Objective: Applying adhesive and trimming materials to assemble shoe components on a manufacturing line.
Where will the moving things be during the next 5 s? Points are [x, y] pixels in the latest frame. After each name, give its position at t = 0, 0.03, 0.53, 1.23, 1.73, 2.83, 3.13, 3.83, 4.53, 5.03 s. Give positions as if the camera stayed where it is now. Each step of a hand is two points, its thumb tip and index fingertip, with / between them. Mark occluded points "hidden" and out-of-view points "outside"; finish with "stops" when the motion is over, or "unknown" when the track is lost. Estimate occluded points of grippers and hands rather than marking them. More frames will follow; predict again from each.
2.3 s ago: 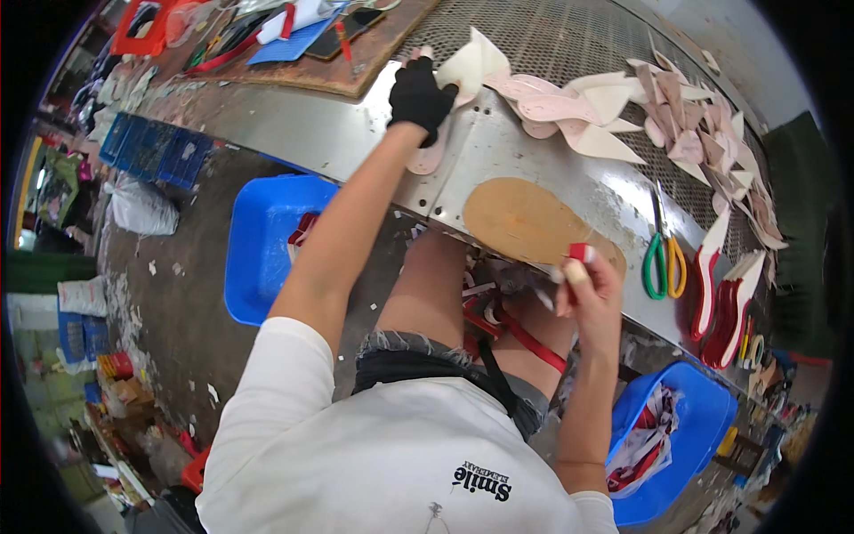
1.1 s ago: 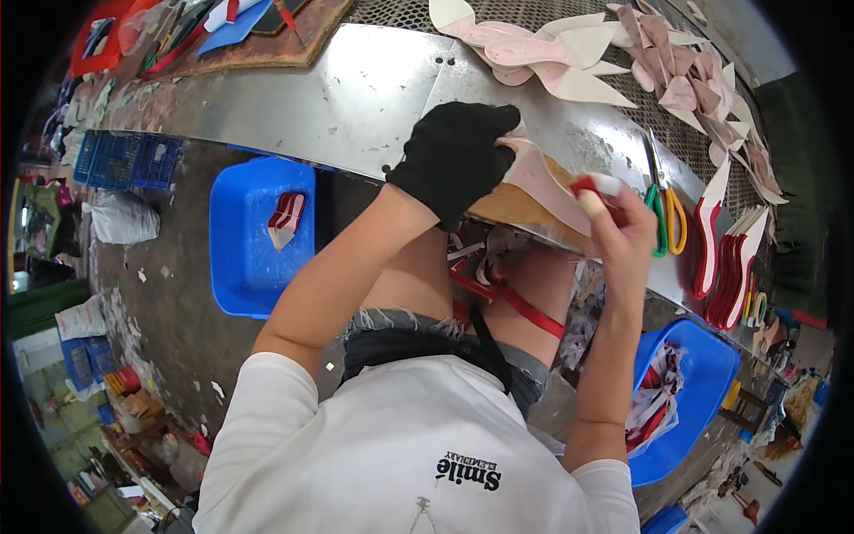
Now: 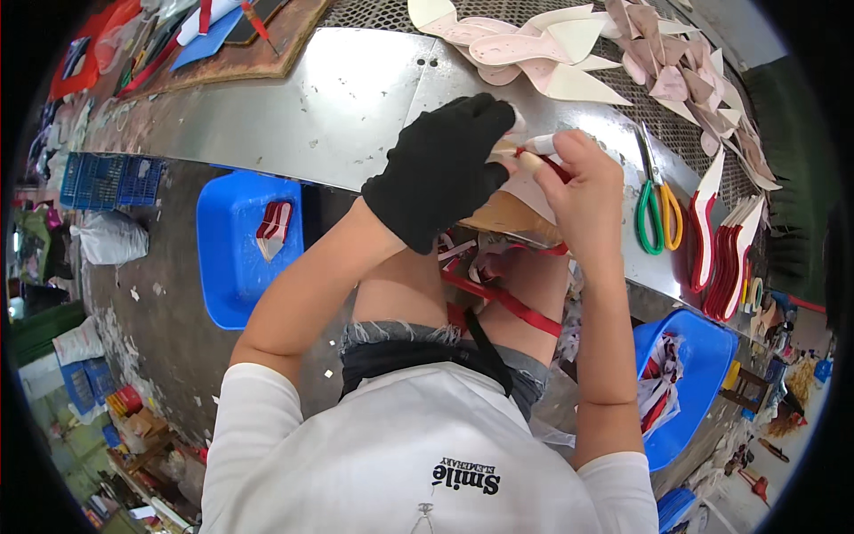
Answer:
pink and cream pointed insole: [520, 174] [521, 174] [529, 188] [537, 200] [538, 201] [524, 211] [523, 249] [503, 248] [527, 242] [497, 227]
long red binding strip: [547, 164] [548, 165] [541, 173] [555, 198] [560, 201] [587, 229] [578, 253] [553, 236] [557, 252] [551, 248]
left hand: [509, 157]/[499, 137] [511, 153]/[504, 133] [509, 167]/[520, 159] [533, 183]/[549, 171] [526, 186]/[542, 175] [552, 228]/[566, 209] [538, 266]/[520, 242] [532, 197]/[540, 172] [561, 196]/[561, 174] [532, 199]/[533, 194]
right hand: [533, 162]/[542, 149] [531, 163]/[541, 149] [549, 184]/[557, 175] [575, 205]/[578, 192] [578, 203]/[591, 193] [590, 238]/[594, 223] [610, 240]/[617, 245] [561, 270]/[564, 256] [550, 246]/[558, 229] [558, 258]/[557, 241]

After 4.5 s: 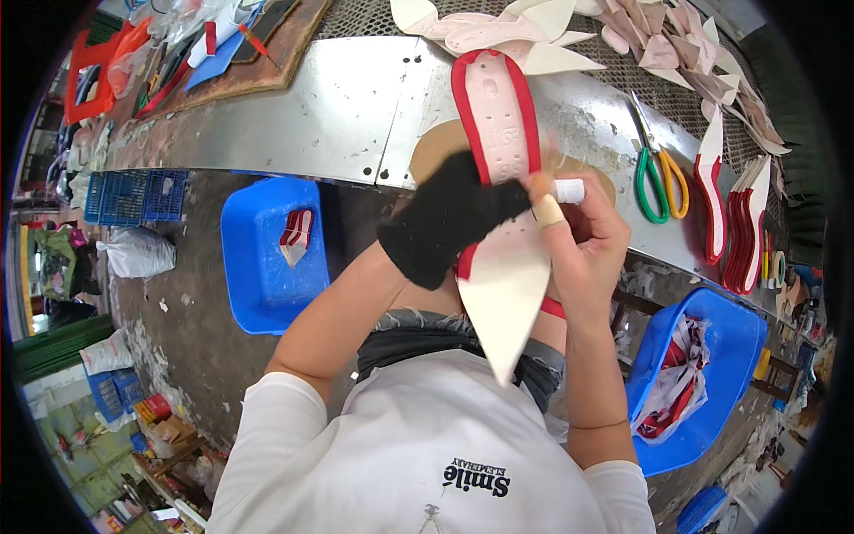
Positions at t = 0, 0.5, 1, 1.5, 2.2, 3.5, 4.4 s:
pink and cream pointed insole: [507, 207] [470, 195] [458, 228] [439, 182] [467, 180] [540, 241] [547, 248]
long red binding strip: [547, 220] [544, 220] [522, 234] [500, 206] [539, 302] stops
green and yellow handled scissors: [654, 163] [654, 163] [651, 158] [581, 254] [619, 208] [641, 178] [641, 178]
left hand: [527, 154]/[537, 140] [506, 164]/[511, 162] [479, 178]/[504, 215] [436, 139]/[461, 146] [469, 131]/[502, 152] [557, 241]/[537, 241] [556, 266]/[525, 261]
right hand: [532, 210]/[538, 192] [547, 225]/[545, 208] [658, 182]/[671, 167] [563, 286]/[581, 252] [604, 226]/[627, 219] [571, 190]/[580, 217] [592, 147]/[574, 149]

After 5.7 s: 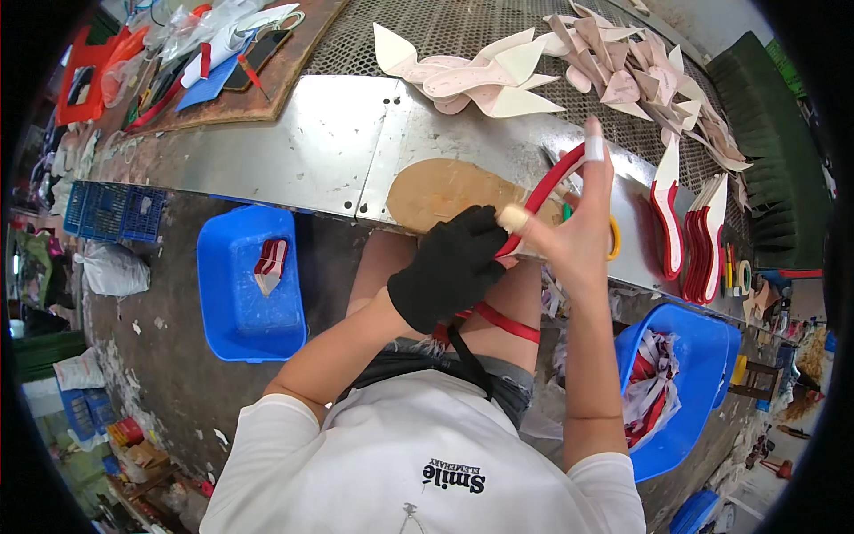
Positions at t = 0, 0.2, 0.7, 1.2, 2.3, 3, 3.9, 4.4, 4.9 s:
pink and cream pointed insole: [520, 220] [518, 233] [487, 198] [499, 236] [670, 208] stops
pink and cream pointed insole: hidden hidden hidden hidden hidden [466, 54] [400, 100] [454, 166] [467, 181]
long red binding strip: [504, 322] [504, 322] [504, 322] [512, 298] [505, 181] [534, 175] [573, 237] [522, 255] [530, 249]
left hand: [508, 267]/[512, 231] [500, 278]/[497, 253] [481, 224]/[488, 212] [486, 208]/[529, 229] [495, 179]/[497, 177] [476, 62]/[465, 25] [407, 132]/[408, 127] [470, 198]/[458, 204] [444, 173]/[443, 146]
right hand: [520, 198]/[592, 125] [547, 162]/[580, 124] [524, 221]/[519, 222] [580, 218]/[591, 194] [503, 187]/[504, 164] [536, 106]/[527, 120] [589, 191]/[585, 166] [523, 228]/[520, 219] [535, 218]/[533, 205]

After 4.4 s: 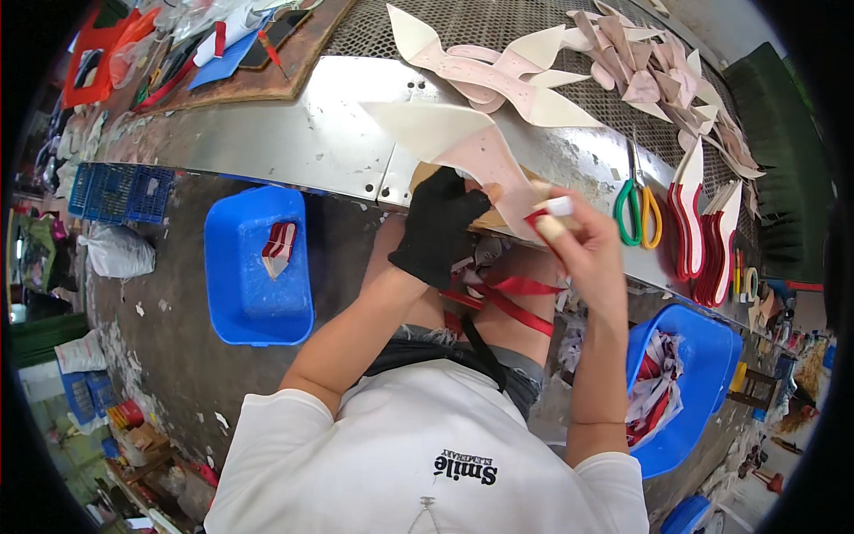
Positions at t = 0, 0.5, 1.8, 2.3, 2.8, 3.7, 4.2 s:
pink and cream pointed insole: [480, 154] [492, 170] [496, 176] [499, 182] [517, 196] [484, 241] [490, 218]
long red binding strip: [544, 247] [550, 241] [521, 231] [529, 184] [547, 199] [560, 243] [582, 213]
left hand: [496, 187]/[483, 192] [470, 160]/[469, 133] [478, 157]/[488, 140] [489, 167]/[503, 154] [520, 187]/[530, 159] [455, 249]/[478, 214] [508, 191]/[510, 181]
right hand: [548, 220]/[545, 210] [557, 211]/[555, 197] [508, 164]/[506, 158] [528, 182]/[536, 175] [564, 199]/[564, 191] [597, 224]/[592, 230] [594, 241]/[586, 235]

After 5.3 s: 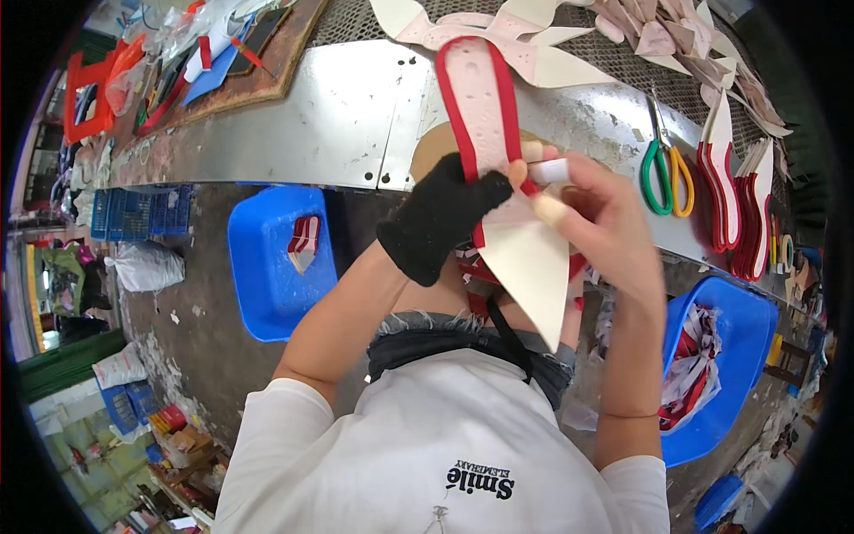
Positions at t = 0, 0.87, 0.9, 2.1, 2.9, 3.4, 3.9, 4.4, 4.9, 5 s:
pink and cream pointed insole: [499, 187] [423, 179] [426, 184] [469, 181] [493, 219] [494, 206] [490, 221] [533, 232] [535, 239] [534, 241]
long red binding strip: [547, 207] [501, 213] [502, 214] [489, 281] stops
green and yellow handled scissors: [663, 158] [661, 153] [661, 155] [591, 234] [622, 173] stops
left hand: [529, 168]/[544, 155] [428, 135]/[479, 131] [417, 135]/[473, 129] [446, 147]/[480, 154] [545, 249]/[543, 197] [485, 220]/[512, 199] [484, 209]/[489, 214] [536, 196]/[524, 211] [554, 238]/[541, 232] [555, 241]/[539, 234]
right hand: [547, 205]/[546, 179] [664, 174]/[677, 161] [673, 174]/[692, 165] [571, 245]/[597, 242] [545, 250]/[562, 243] [526, 287]/[527, 242] [507, 241]/[503, 246] [543, 214]/[559, 235] [595, 146]/[582, 132] [581, 152]/[570, 144]

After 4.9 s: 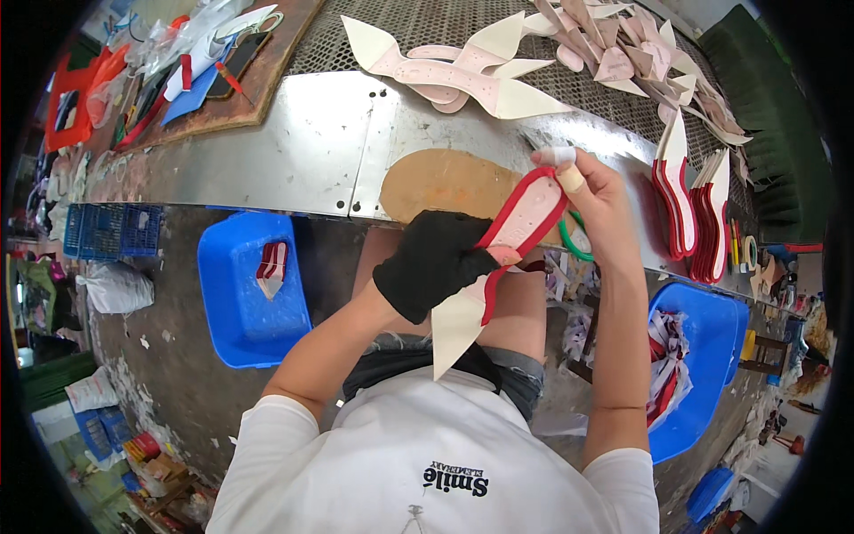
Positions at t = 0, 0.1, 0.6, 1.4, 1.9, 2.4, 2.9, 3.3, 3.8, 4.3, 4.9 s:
pink and cream pointed insole: [496, 260] [495, 262] [492, 265] [512, 233] [520, 219] [516, 228] [504, 204] [506, 217] [705, 196] [672, 171] [665, 176]
pink and cream pointed insole: [403, 69] [403, 69] [403, 69] [403, 69] [403, 69] [403, 69] [403, 69] [403, 69] [403, 69] [403, 69] [422, 50]
long red binding strip: [455, 300] [455, 300] [455, 300] [455, 300] [455, 300] [455, 300] [455, 300] [437, 254] [414, 194] [365, 209] [385, 218]
left hand: [514, 258]/[502, 254] [515, 261]/[500, 256] [517, 262]/[506, 252] [499, 252]/[499, 189] [500, 270]/[505, 244] [489, 279]/[487, 247] [485, 262]/[484, 238] [438, 196]/[472, 206] [277, 170]/[299, 111] [318, 136]/[325, 136] [401, 146]/[395, 123]
right hand: [551, 173]/[538, 160] [537, 179]/[528, 172] [516, 187]/[533, 160] [544, 190]/[539, 192] [526, 180]/[584, 124] [556, 137]/[565, 116] [566, 162]/[561, 147] [521, 240]/[534, 199] [691, 212]/[713, 210] [645, 189]/[657, 175] [452, 78]/[467, 56]

